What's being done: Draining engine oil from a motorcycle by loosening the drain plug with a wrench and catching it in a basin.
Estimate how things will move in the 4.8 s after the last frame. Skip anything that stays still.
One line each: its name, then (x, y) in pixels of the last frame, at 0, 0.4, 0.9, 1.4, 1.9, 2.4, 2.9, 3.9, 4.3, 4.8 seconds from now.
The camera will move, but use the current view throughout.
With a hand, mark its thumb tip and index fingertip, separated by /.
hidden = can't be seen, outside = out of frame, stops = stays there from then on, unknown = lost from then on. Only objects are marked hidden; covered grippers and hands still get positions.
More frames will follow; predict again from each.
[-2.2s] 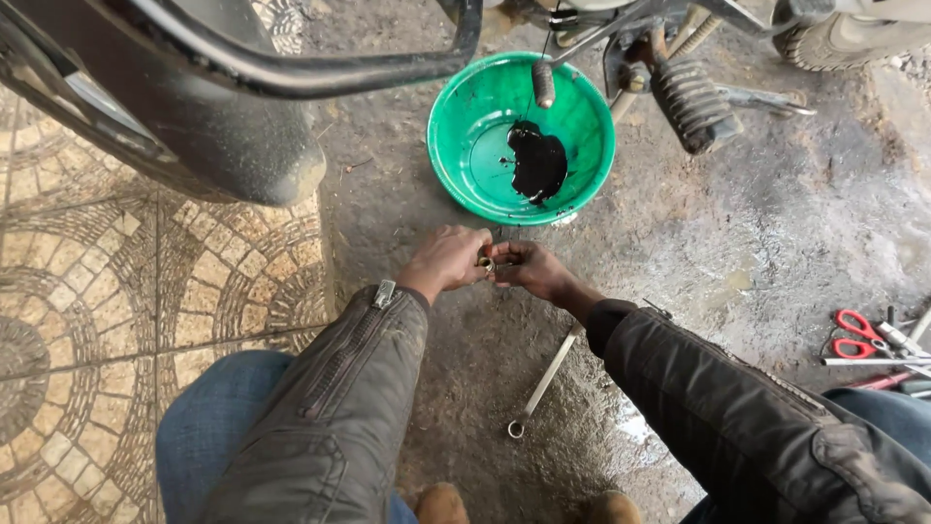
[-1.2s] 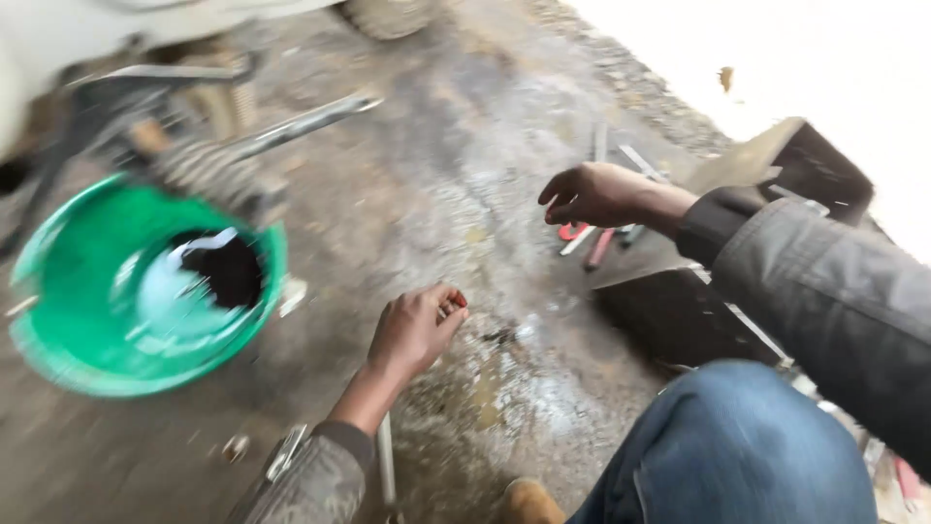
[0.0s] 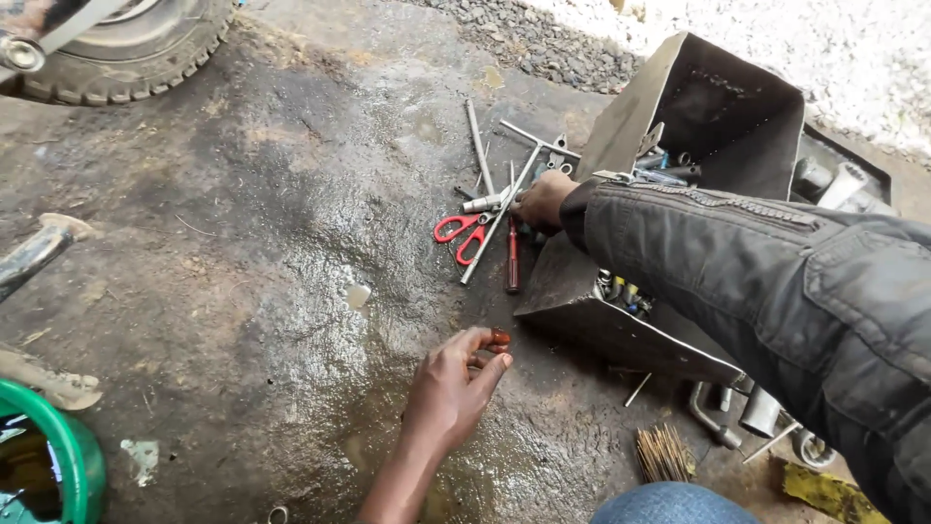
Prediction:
pliers with grey-green handles: hidden hidden (523, 279) (325, 506) outside outside outside outside outside outside
left hand: (501, 360)/(497, 353) (454, 384)/(451, 372) (415, 407)/(414, 390) (302, 471)/(357, 463) outside outside outside outside outside outside
right hand: (538, 230)/(520, 214) (551, 194)/(556, 200) (552, 219)/(548, 230) (321, 487)/(340, 460) outside outside outside outside outside outside

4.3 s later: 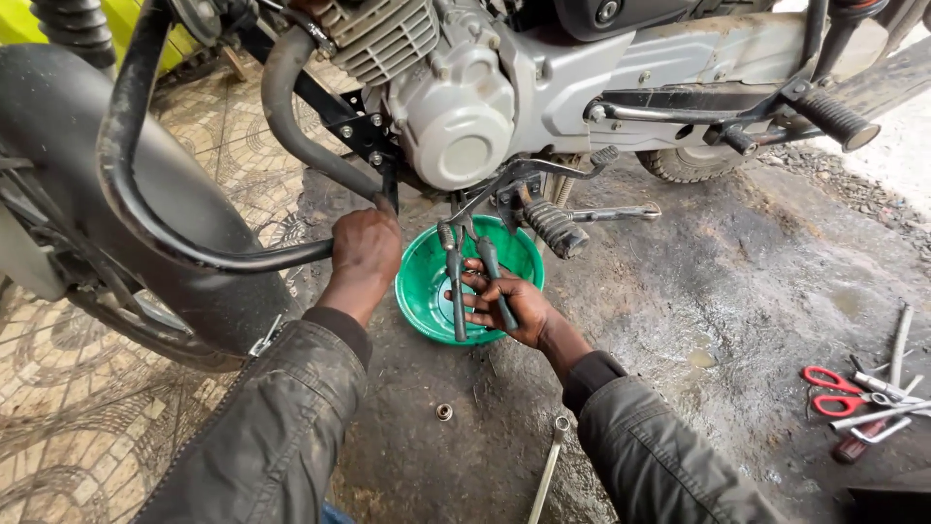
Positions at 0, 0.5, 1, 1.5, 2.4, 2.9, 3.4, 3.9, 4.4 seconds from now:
pliers with grey-green handles: (471, 272) (459, 254) (462, 253) (471, 262) (469, 266) (463, 285) (489, 302) (507, 299) (512, 294)
left hand: (381, 235)/(376, 201) (412, 259)/(388, 204) (415, 257)/(386, 202) (413, 256)/(385, 197) (445, 218)/(442, 215) (459, 194)/(458, 206) (463, 189)/(460, 203) (460, 199)/(456, 220) (456, 202)/(459, 218)
right hand: (486, 300)/(463, 261) (483, 285)/(462, 246) (472, 267)/(458, 237) (466, 294)/(468, 267) (466, 303)/(465, 273) (460, 318)/(468, 297) (493, 330)/(503, 317) (524, 325)/(527, 320) (523, 318)/(527, 303)

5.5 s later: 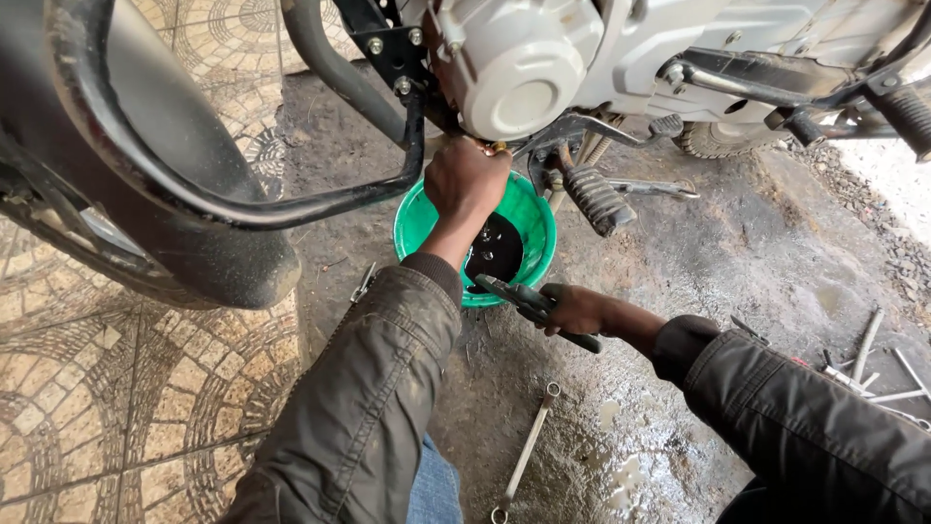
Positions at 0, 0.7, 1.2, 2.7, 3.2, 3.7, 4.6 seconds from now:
pliers with grey-green handles: (531, 306) (534, 309) (520, 353) (540, 370) stops
left hand: (496, 156)/(497, 164) (498, 157)/(499, 162) (500, 155)/(500, 165) (507, 169)/(494, 184) (512, 187)/(503, 189) (491, 181)/(482, 178) (468, 170)/(472, 157)
right hand: (538, 334)/(534, 309) (550, 332)/(543, 306) (562, 372)/(537, 347) (504, 164)/(504, 163) (503, 166)/(508, 167) (518, 162)/(519, 155) (502, 154)/(501, 148)

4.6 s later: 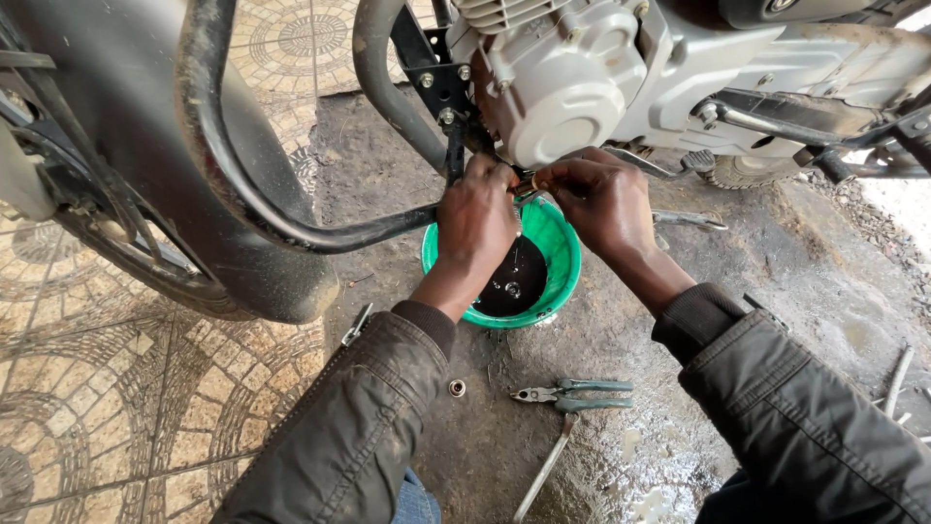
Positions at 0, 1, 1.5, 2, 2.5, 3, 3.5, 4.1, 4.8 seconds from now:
brass cylindrical oil strainer: (524, 186) (517, 181) (519, 183) (523, 183) (524, 189) (527, 185) (529, 182) (538, 250) (541, 267)
left hand: (508, 197)/(513, 185) (498, 182)/(511, 172) (497, 181)/(508, 171) (497, 182)/(509, 173) (498, 184)/(509, 175) (501, 190)/(510, 180) (522, 199)/(517, 183) (515, 263)/(511, 242) (510, 318)/(513, 289)
right hand: (544, 184)/(544, 179) (541, 173)/(540, 175) (545, 177)/(546, 174) (547, 180)/(550, 176) (545, 184)/(549, 181) (544, 182)/(552, 176) (533, 184)/(542, 169) (539, 257)/(546, 233) (545, 280)/(556, 258)

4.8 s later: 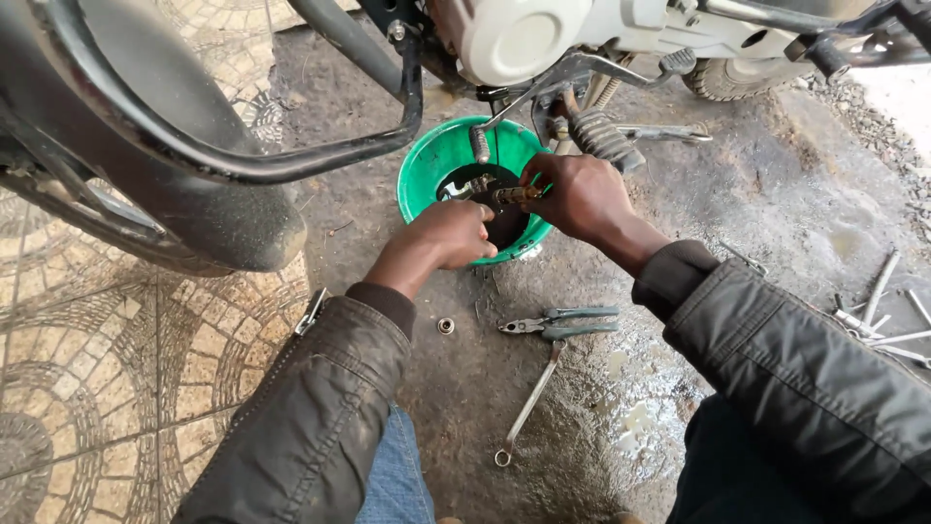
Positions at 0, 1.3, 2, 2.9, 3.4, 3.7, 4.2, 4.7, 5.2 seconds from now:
brass cylindrical oil strainer: (515, 194) (523, 175) (522, 171) (499, 228) (515, 222) (510, 206) (505, 201) stops
left hand: (488, 250)/(491, 221) (484, 245)/(481, 202) (485, 246)/(479, 202) (482, 246)/(473, 204) (481, 248)/(468, 210) stops
right hand: (519, 206)/(530, 183) (537, 188)/(538, 165) (531, 180)/(540, 161) (509, 240)/(518, 230) (527, 227)/(529, 220) (526, 207)/(523, 195) (523, 204)/(522, 188) (524, 204)/(522, 186) (513, 207)/(518, 189)

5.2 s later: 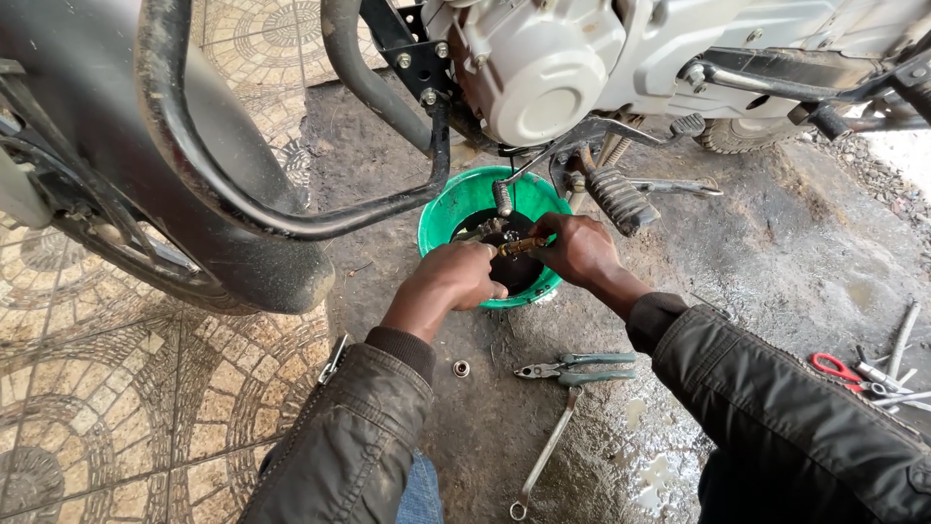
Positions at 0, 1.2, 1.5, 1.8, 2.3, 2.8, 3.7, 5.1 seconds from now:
brass cylindrical oil strainer: (521, 246) (524, 263) (518, 266) (510, 262) (457, 362) (458, 356) hidden (433, 387)
left hand: (502, 295)/(492, 258) (498, 293)/(490, 259) (485, 283)/(486, 260) (497, 278)/(492, 257) (460, 367)/(451, 356) (463, 370)/(457, 358) (469, 381)/(463, 334) (331, 165)/(374, 174)
right hand: (531, 253)/(536, 236) (535, 268)/(541, 257) (531, 267)/(538, 255) (529, 264)/(531, 259) (541, 261)/(541, 232) (540, 251)/(538, 221) (538, 250)/(537, 222) (620, 219)/(623, 184)

